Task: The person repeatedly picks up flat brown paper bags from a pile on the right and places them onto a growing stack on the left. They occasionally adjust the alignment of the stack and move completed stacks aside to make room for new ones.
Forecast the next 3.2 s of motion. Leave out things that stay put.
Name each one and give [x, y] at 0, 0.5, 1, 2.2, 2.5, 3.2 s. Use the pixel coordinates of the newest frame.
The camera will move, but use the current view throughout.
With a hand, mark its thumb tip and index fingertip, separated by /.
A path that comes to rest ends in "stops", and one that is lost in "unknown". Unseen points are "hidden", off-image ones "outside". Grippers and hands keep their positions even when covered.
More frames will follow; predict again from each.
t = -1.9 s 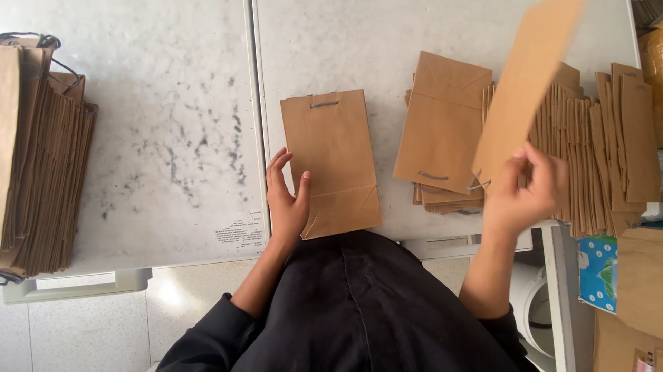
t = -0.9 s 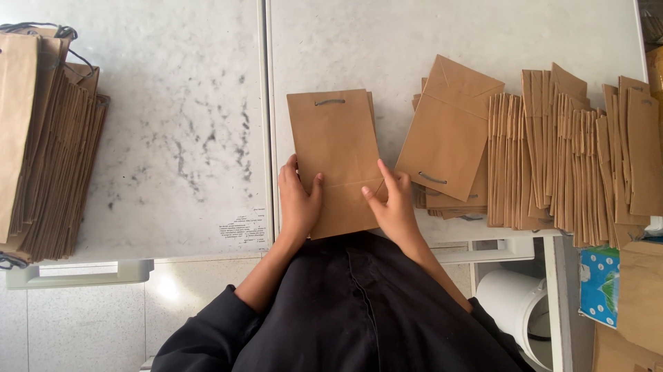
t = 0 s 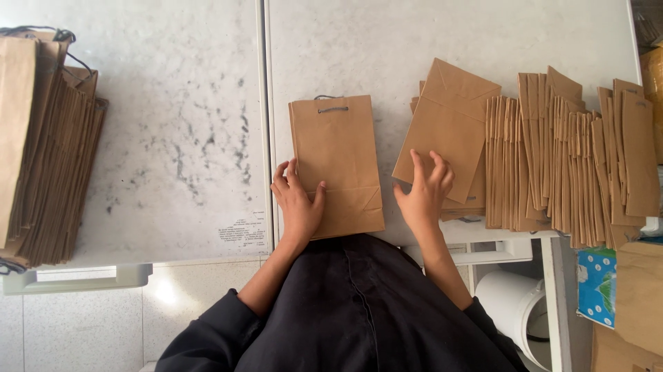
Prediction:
brown paper bag with cord handle: [448, 129] [464, 127] [389, 175] [364, 156] [339, 168] [338, 168]
left hand: [325, 186]/[296, 159] [325, 186]/[299, 159] [292, 166]/[335, 174] [310, 192]/[324, 174] [313, 187]/[303, 176] [314, 170]/[288, 150]
right hand: [395, 185]/[411, 152] [438, 170]/[437, 147] [497, 189]/[477, 202] [402, 179]/[413, 147] [371, 188]/[385, 158] [363, 175]/[382, 144]

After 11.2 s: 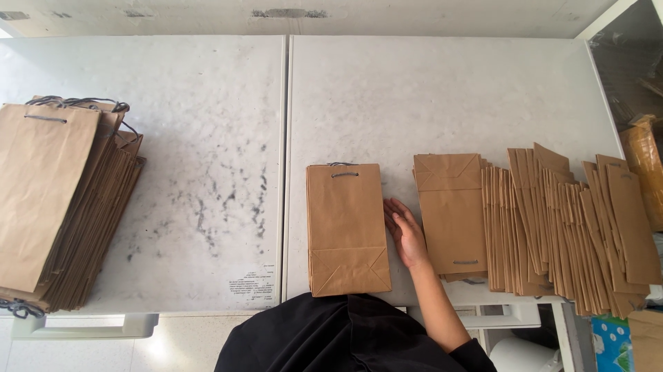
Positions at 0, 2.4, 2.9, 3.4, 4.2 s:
brown paper bag with cord handle: [452, 214] hidden [339, 211] [387, 298] [350, 232]

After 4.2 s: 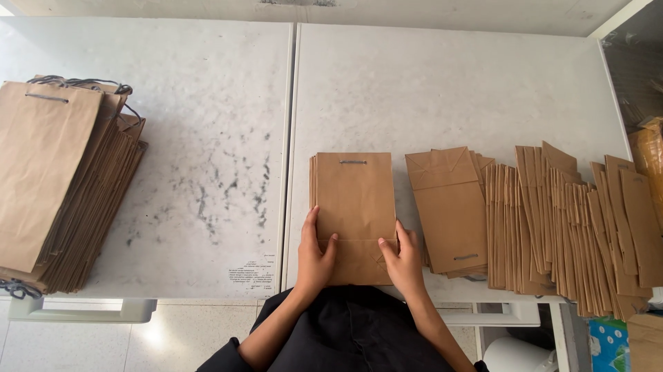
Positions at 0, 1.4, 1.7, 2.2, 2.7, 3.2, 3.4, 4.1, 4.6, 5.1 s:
brown paper bag with cord handle: [448, 210] [457, 201] [465, 204] [455, 205] [482, 192] [358, 229] [350, 231] [346, 216] stops
left hand: [335, 238]/[316, 206] [282, 219]/[278, 205] [289, 220]/[288, 202] [289, 221]/[293, 205] [300, 223]/[309, 206] [337, 239]/[335, 227] [336, 237]/[318, 214] [335, 225]/[307, 195] [334, 225]/[304, 196] [304, 221]/[275, 195]
right hand: [378, 243]/[394, 223] [431, 220]/[445, 207] [488, 212]/[486, 205] [433, 226]/[449, 210] [529, 238]/[534, 226] [405, 227]/[400, 201] [373, 245]/[392, 211] [358, 237]/[372, 203] [386, 223]/[397, 197] [420, 231]/[431, 198]

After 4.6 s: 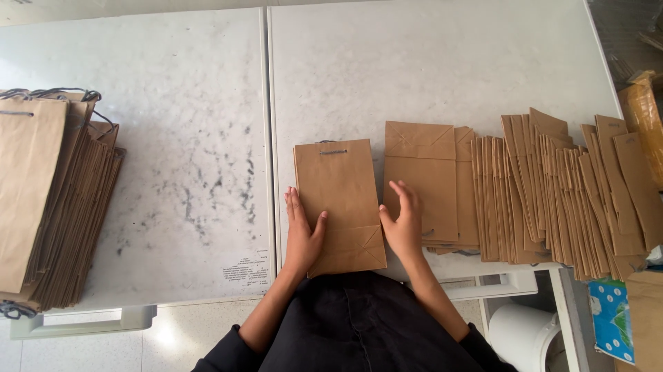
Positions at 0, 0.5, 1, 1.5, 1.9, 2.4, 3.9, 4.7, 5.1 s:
brown paper bag with cord handle: [422, 181] [432, 176] [467, 142] [356, 213] [336, 203] [337, 208] [344, 208] hidden hidden
brown paper bag with cord handle: hidden hidden [431, 195] [431, 195] [431, 195] [431, 195] [455, 159] [374, 219] [347, 206]
left hand: [325, 215]/[292, 187] [293, 215]/[261, 190] [313, 212]/[321, 194] [331, 219]/[325, 197] [329, 219]/[298, 190] [329, 221]/[296, 188] [287, 240]/[275, 204] [349, 228]/[335, 211] [332, 211]/[307, 191]
right hand: [379, 209]/[388, 181] [414, 213]/[423, 179] [507, 216]/[516, 201] [420, 208]/[410, 177] [356, 216]/[375, 179] [355, 222]/[374, 184] [449, 194]/[451, 177] [423, 213]/[414, 191] [375, 226]/[390, 197]

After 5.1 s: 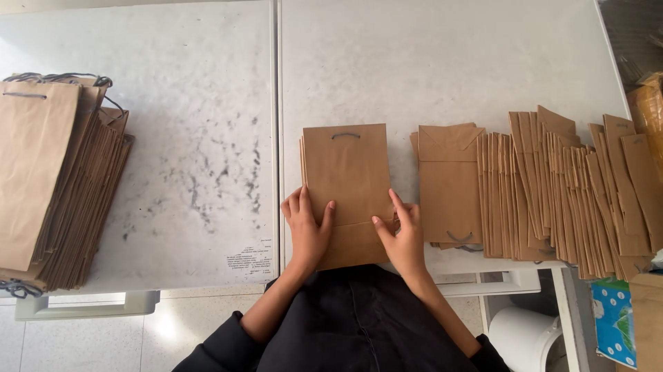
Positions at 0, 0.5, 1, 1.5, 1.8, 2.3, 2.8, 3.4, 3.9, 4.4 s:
brown paper bag with cord handle: [449, 184] [449, 184] [449, 184] [450, 181] [467, 146] [376, 220] [345, 194] [341, 197] [349, 191] [349, 191]
left hand: [334, 204]/[309, 184] [330, 207]/[303, 180] [325, 207]/[302, 179] [316, 201]/[289, 176] [315, 202]/[298, 177] [349, 229]/[348, 212] [333, 207]/[300, 183] [331, 208]/[299, 181] [330, 205]/[292, 180] [324, 203]/[287, 180]
right hand: [375, 220]/[391, 192] [364, 226]/[379, 194] [364, 219]/[377, 189] [424, 212]/[436, 193] [468, 199]/[468, 191] [439, 202]/[434, 178] [375, 218]/[389, 185] [365, 224]/[381, 191] [418, 209]/[435, 181] [441, 196]/[447, 185]

